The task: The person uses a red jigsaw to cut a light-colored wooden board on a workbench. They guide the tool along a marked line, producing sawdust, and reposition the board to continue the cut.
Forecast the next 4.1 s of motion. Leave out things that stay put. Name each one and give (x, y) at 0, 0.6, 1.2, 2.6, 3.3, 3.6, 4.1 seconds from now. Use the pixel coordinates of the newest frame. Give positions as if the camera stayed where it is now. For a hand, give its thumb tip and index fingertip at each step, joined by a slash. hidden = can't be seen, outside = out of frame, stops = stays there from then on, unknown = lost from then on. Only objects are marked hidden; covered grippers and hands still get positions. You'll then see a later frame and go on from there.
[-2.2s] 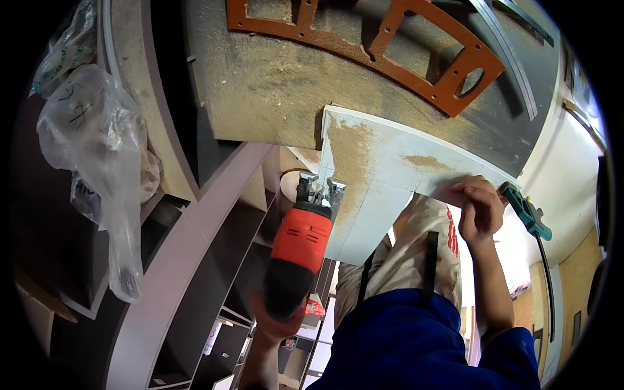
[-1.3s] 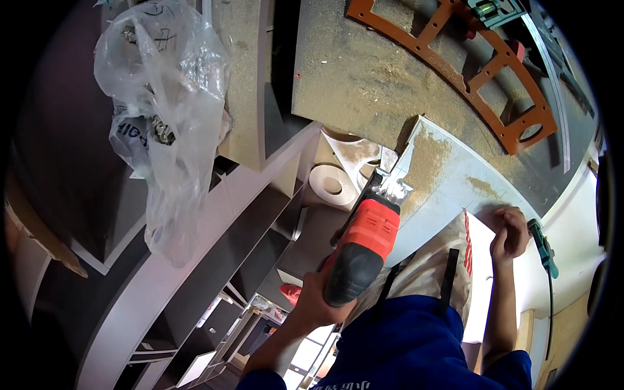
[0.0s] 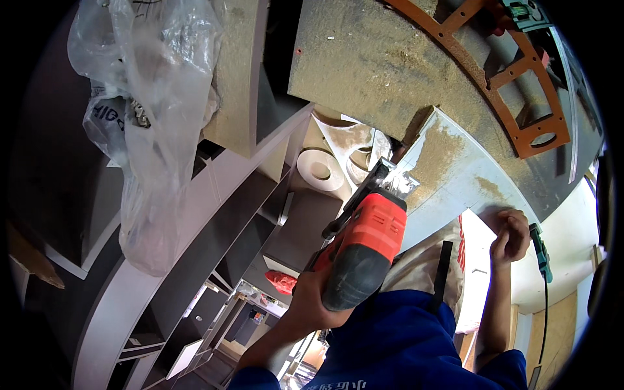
right hand: (508, 226)/(511, 219) (508, 224)/(512, 218) (510, 225)/(512, 218) (442, 243)/(459, 215) unknown

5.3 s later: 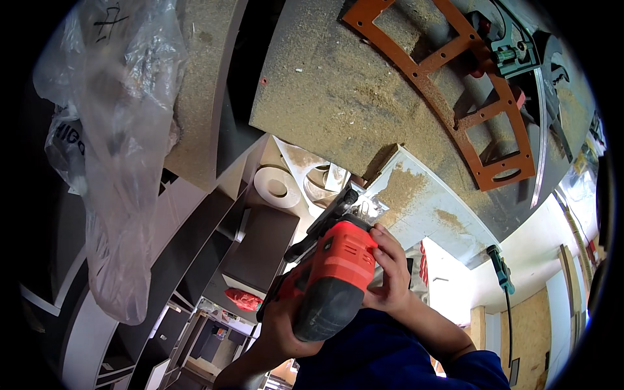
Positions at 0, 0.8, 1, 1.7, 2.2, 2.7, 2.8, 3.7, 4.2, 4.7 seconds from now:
red and black jigsaw: (337, 269) (341, 268) (342, 266) (344, 265) (344, 267) (344, 266) (346, 265) (336, 263) (304, 277) (283, 299)
left hand: (328, 327)/(319, 307) (331, 326)/(322, 304) (329, 326)/(321, 304) (332, 325)/(323, 303) (332, 327)/(321, 305) (334, 328)/(323, 305) (334, 328)/(323, 305) (327, 317)/(321, 299) (299, 313)/(296, 302) (286, 328)/(279, 316)

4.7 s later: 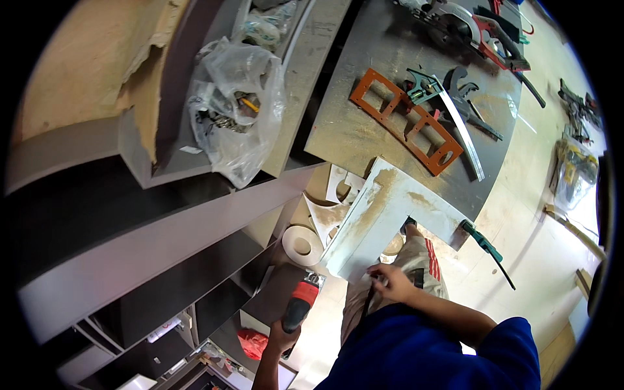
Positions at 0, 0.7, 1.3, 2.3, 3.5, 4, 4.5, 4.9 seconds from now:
red and black jigsaw: (301, 299) (309, 314) (301, 330) (320, 319) (325, 302) stops
left hand: (300, 326)/(295, 316) (309, 339)/(306, 338) (307, 348)/(305, 344) (319, 341)/(313, 325) (318, 328)/(315, 309) stops
right hand: (375, 283)/(370, 271) (394, 284)/(393, 278) (360, 318)/(355, 308) (334, 335)/(338, 308) (332, 318)/(341, 290) stops

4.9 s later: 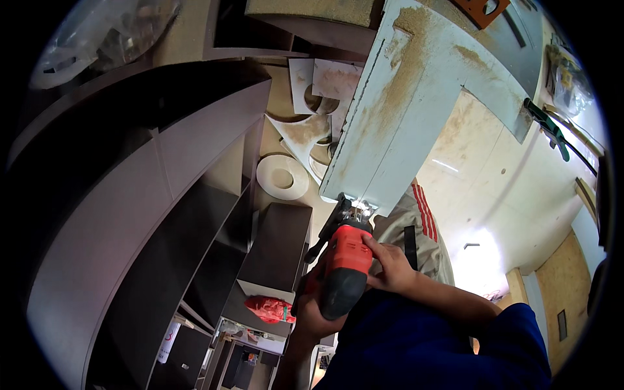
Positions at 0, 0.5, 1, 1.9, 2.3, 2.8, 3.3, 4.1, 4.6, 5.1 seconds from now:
left hand: (346, 300)/(337, 275) (345, 302)/(338, 282) (344, 301)/(339, 287) (344, 302)/(338, 290) (341, 303)/(335, 293) (343, 303)/(336, 295) (344, 301)/(336, 293) stops

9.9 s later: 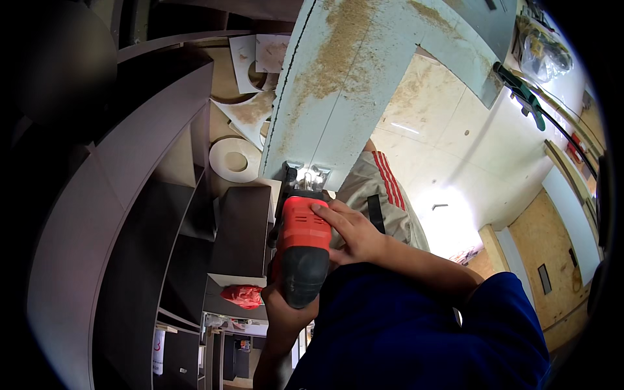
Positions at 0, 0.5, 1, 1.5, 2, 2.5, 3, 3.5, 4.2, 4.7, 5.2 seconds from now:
red and black jigsaw: (304, 241) (306, 239) (306, 238) (306, 237) (306, 237) (307, 235) (308, 233) (309, 233) (311, 230) stops
left hand: (314, 285)/(305, 273) (314, 284)/(306, 278) (315, 283)/(307, 278) (315, 282)/(308, 278) (315, 282)/(308, 276) (315, 281)/(307, 277) (315, 280)/(308, 277) (318, 280)/(308, 270) (319, 278)/(311, 274) stops
right hand: (320, 252)/(314, 204) (320, 252)/(314, 202) (322, 251)/(315, 201) (322, 250)/(315, 200) (322, 249)/(316, 199) (322, 248)/(316, 198) (322, 247)/(317, 195) (323, 246)/(318, 194) (325, 244)/(321, 190) (326, 242)/(323, 187) (328, 239)/(325, 184)

